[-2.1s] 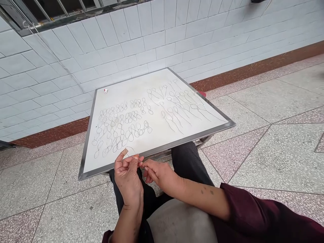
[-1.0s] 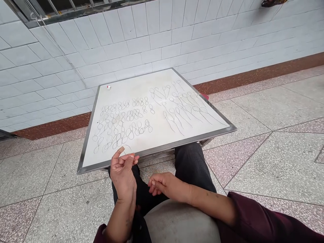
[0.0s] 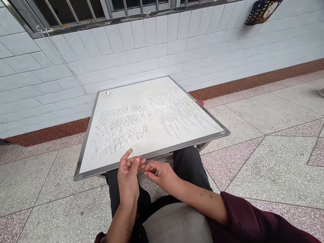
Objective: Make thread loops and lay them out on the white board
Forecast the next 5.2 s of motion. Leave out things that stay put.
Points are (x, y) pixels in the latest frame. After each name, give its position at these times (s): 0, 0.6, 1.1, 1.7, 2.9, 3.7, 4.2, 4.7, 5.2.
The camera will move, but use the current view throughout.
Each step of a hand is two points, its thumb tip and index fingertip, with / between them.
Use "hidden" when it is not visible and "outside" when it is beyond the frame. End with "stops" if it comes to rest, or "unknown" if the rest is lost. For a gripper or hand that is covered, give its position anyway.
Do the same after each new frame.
thin dark thread loop: (137, 155) (139, 154) (141, 155) (140, 154) (146, 154) (150, 160) stops
left hand: (138, 156)/(132, 150) (143, 158)/(137, 150) (143, 160)/(137, 152) (141, 159)/(136, 154) (146, 159)/(139, 153) (150, 161)/(142, 151) (150, 162)/(143, 152) (148, 161)/(141, 152) (147, 162)/(139, 152)
right hand: (146, 173)/(146, 176) (147, 172)/(147, 175) (148, 171)/(147, 173) (149, 171)/(149, 174) (147, 161)/(149, 161) (148, 158)/(149, 161) (148, 160)/(150, 163) (145, 159)/(146, 161) (147, 154)/(144, 155)

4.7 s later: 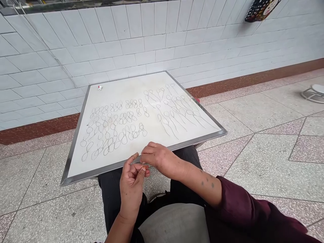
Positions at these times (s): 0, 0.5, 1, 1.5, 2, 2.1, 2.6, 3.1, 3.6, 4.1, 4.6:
thin dark thread loop: (146, 165) (148, 164) (146, 165) (145, 164) (144, 164) (144, 164) (141, 164) (141, 162) (135, 157) (137, 159) (134, 160)
left hand: (145, 165)/(138, 155) (145, 167)/(135, 155) (145, 167)/(135, 154) (143, 168)/(132, 155) (143, 169)/(132, 156) (143, 169)/(132, 156) (140, 169)/(128, 157) (142, 168)/(129, 156) (137, 166)/(123, 156) (136, 167)/(124, 156) (134, 160)/(125, 154)
right hand: (142, 162)/(143, 165) (145, 158)/(141, 158) (142, 161)/(142, 166) (141, 158)/(139, 156) (143, 160)/(136, 157) (144, 161)/(135, 158) (140, 156)/(138, 152) (143, 156)/(139, 159) (138, 162)/(138, 149) (141, 160)/(140, 158) (139, 171)/(141, 169)

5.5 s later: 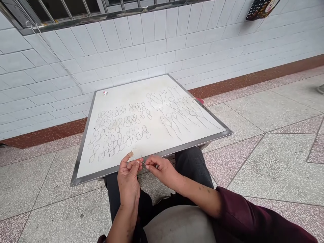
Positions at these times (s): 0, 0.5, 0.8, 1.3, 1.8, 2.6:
thin dark thread loop: (140, 159) (140, 160) (140, 160) (141, 158) (140, 159) (135, 152)
right hand: (147, 167)/(147, 169) (146, 168)/(144, 167) (147, 168)/(141, 164) (147, 168)/(143, 165) (147, 170)/(141, 166) (149, 170)/(146, 171)

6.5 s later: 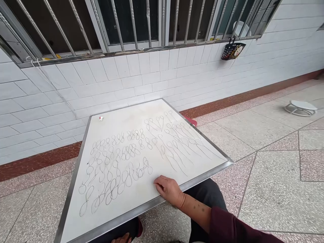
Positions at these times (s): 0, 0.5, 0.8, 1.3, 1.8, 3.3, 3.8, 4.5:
thin dark thread loop: (150, 143) (150, 143) (151, 147) (147, 187) (150, 211) (164, 233) (160, 227) outside
right hand: (157, 182)/(155, 184) (150, 151)/(151, 150) (152, 150)/(152, 152) (152, 196)/(151, 198) (158, 225)/(156, 221) (165, 230)/(162, 228) (169, 222)/(160, 212) (185, 221)/(175, 224)

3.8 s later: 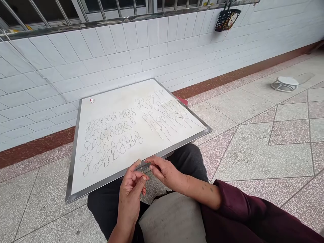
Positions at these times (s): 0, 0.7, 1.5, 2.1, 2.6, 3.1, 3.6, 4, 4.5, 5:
thin dark thread loop: (143, 169) (151, 178) (152, 188) (152, 196) (155, 192) (155, 185) (140, 200) (137, 173) (141, 167) (138, 164)
left hand: (144, 174)/(140, 162) (148, 189)/(146, 168) (151, 199)/(151, 175) (153, 209)/(153, 178) (148, 208)/(151, 179) (144, 206)/(146, 180) (146, 197)/(146, 171) (121, 168)/(119, 160) (138, 168)/(131, 161) (141, 169)/(132, 159)
right hand: (151, 168)/(144, 163) (162, 166)/(155, 169) (159, 180)/(156, 186) (158, 195)/(159, 198) (167, 176)/(164, 179) (175, 161)/(173, 166) (149, 187)/(150, 193) (147, 175)/(147, 177) (143, 175)/(144, 175) (142, 172)/(143, 171)

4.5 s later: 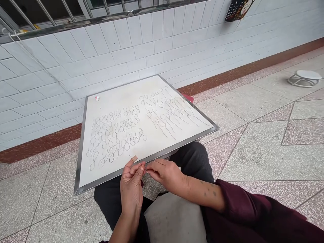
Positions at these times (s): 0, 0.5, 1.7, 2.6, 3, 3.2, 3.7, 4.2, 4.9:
thin dark thread loop: (145, 164) (142, 161) (148, 166) (150, 169) (151, 166) (141, 157) (138, 154) (149, 132) (150, 120)
left hand: (142, 165)/(135, 157) (145, 166)/(136, 156) (148, 168)/(138, 154) (150, 171)/(139, 155) (149, 167)/(140, 152) (144, 161)/(133, 149) (138, 155)/(129, 147) (132, 160)/(128, 157) (130, 159)/(128, 159)
right hand: (147, 171)/(148, 172) (146, 168)/(147, 168) (148, 165)/(149, 167) (149, 160)/(144, 160) (149, 153)/(145, 155) (146, 159)/(146, 159) (144, 165)/(146, 167) (154, 137)/(153, 138) (152, 132)/(154, 130)

